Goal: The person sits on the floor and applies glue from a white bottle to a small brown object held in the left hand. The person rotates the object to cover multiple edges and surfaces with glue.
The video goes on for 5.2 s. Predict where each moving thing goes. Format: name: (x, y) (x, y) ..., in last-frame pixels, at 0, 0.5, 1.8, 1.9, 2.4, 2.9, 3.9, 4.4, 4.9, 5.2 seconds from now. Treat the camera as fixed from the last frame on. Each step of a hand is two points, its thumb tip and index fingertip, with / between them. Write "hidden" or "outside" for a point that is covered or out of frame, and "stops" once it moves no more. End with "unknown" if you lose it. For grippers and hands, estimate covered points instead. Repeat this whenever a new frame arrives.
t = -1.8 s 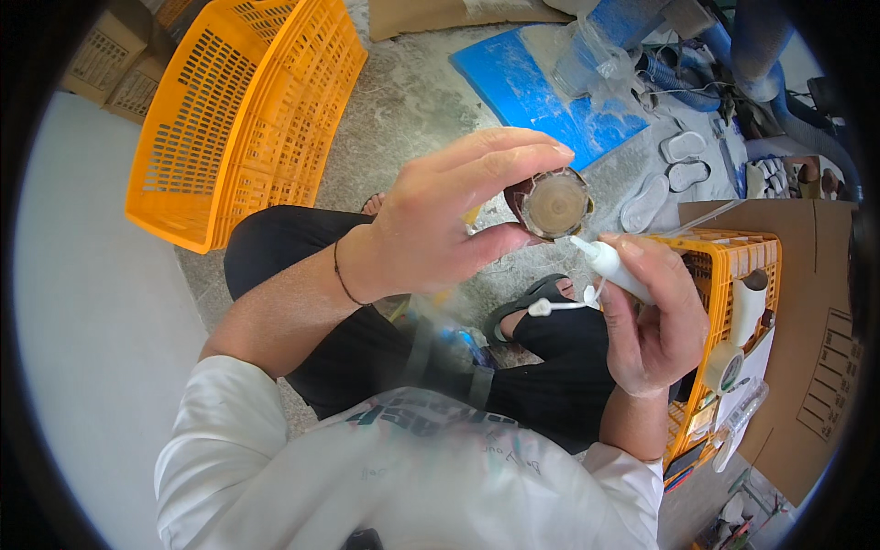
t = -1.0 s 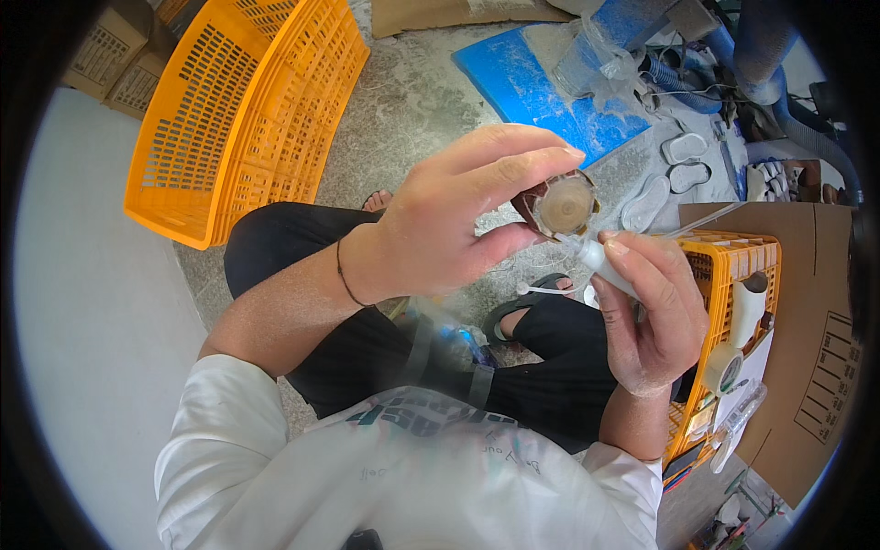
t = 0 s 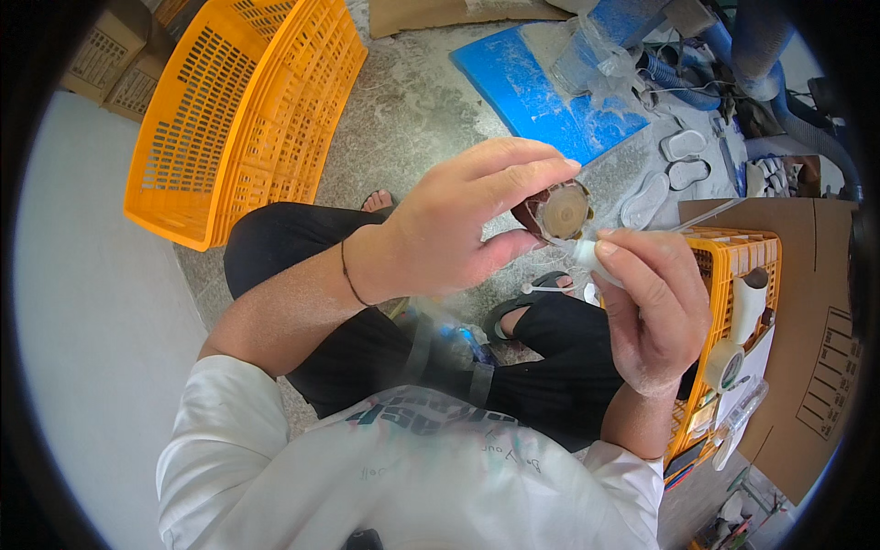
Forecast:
small brown cylindrical object: (554, 210) (554, 204) (666, 133) (661, 131) (644, 122) (625, 124) (538, 161) (531, 188) (535, 203) (535, 204)
white glue bottle: (600, 261) (611, 262) (746, 219) (742, 222) (727, 213) (706, 210) (666, 243) (637, 263) (616, 265) (607, 264)
left hand: (530, 235)/(583, 171) (534, 239)/(574, 158) (671, 184)/(630, 29) (665, 183)/(624, 27) (625, 135)/(611, 33) (584, 135)/(609, 48) (504, 157)/(562, 110) (515, 205)/(557, 140) (539, 238)/(561, 154) (535, 236)/(559, 154)
right hand: (597, 270)/(606, 244) (606, 269)/(621, 244) (770, 258)/(747, 148) (768, 261)/(746, 149) (755, 248)/(724, 145) (730, 241)/(702, 150) (682, 267)/(664, 200) (612, 284)/(640, 237) (600, 274)/(622, 240) (592, 273)/(612, 244)

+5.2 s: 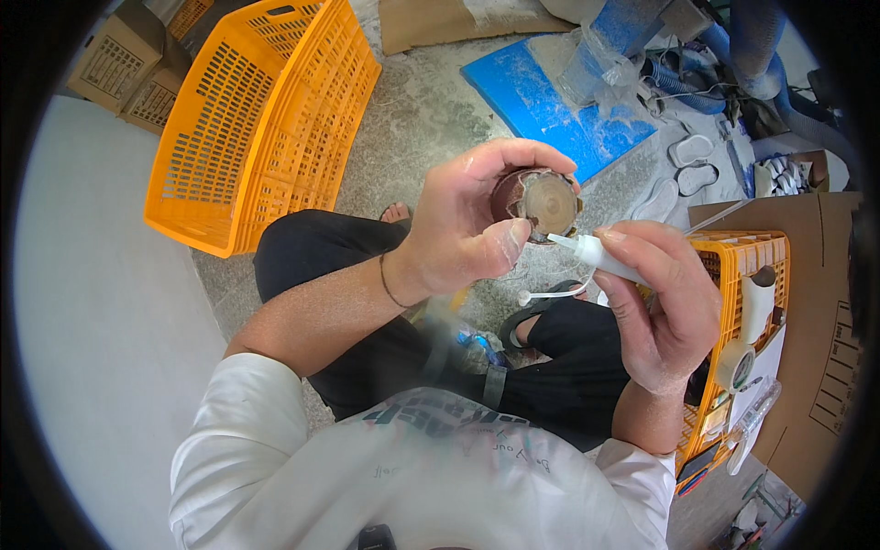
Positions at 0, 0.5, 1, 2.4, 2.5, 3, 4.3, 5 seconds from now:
small brown cylindrical object: (539, 205) (538, 203) (540, 205) (542, 211) (542, 210) (544, 209) (559, 77) (544, 71)
white glue bottle: (608, 258) (605, 254) (599, 256) (603, 254) (602, 255) (605, 256) (666, 172) (663, 160)
left hand: (538, 231)/(561, 161) (540, 230)/(562, 164) (544, 237)/(564, 169) (544, 243)/(563, 174) (544, 243)/(564, 173) (549, 240)/(566, 171) (545, 96)/(537, 16) (542, 105)/(523, 16)
right hand: (594, 268)/(610, 239) (595, 266)/(608, 239) (599, 270)/(608, 241) (616, 278)/(616, 246) (610, 273)/(617, 244) (612, 269)/(618, 243) (602, 127)/(615, 150) (599, 109)/(610, 151)

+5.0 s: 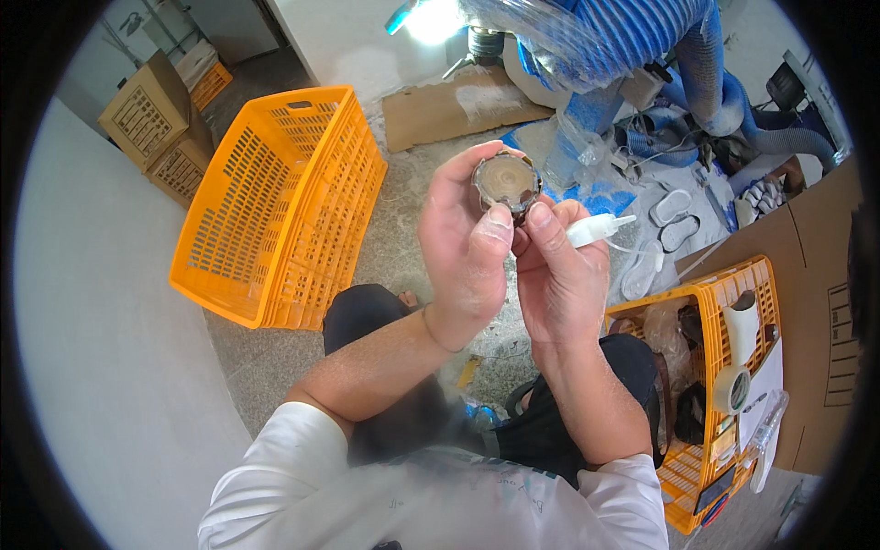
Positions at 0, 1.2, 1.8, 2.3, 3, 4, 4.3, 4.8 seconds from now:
small brown cylindrical object: (505, 186) (499, 191) (502, 198) (497, 202) (500, 197) stops
left hand: (502, 211)/(491, 145) (500, 222)/(483, 147) (510, 233)/(489, 155) (496, 233)/(487, 162) (503, 224)/(490, 155) (509, 234)/(502, 153) stops
right hand: (540, 207)/(557, 232) (530, 210)/(553, 230) (531, 221)/(556, 241) (521, 227)/(547, 247) (526, 214)/(543, 238) (534, 220)/(556, 241) stops

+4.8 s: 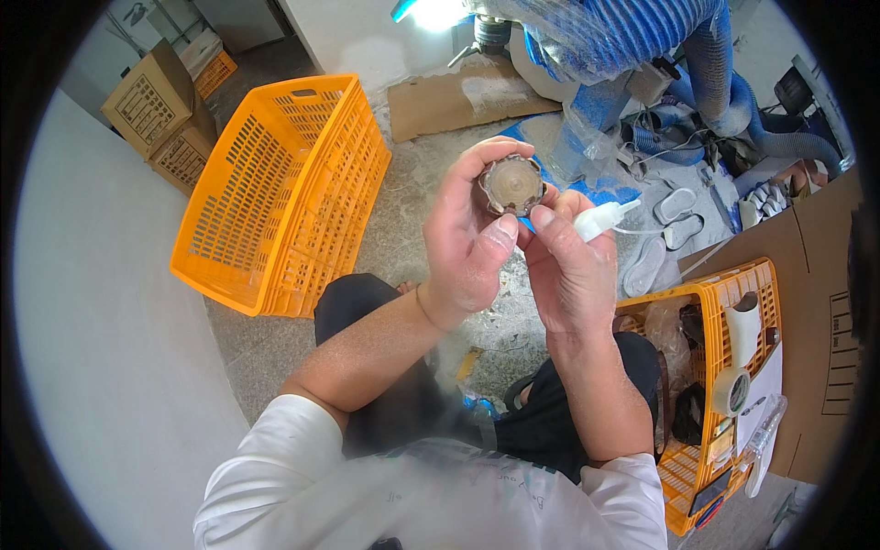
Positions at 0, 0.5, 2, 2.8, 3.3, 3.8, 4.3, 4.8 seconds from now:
white glue bottle: (598, 220) hidden (599, 219) (583, 207) (576, 206) (578, 205) (571, 210) (599, 244)
left hand: (510, 224)/(509, 143) (510, 223)/(509, 144) (509, 226)/(510, 147) (520, 221)/(512, 149) (518, 208)/(502, 157) (513, 201)/(504, 153) (515, 203)/(489, 142) (500, 209)/(515, 167)

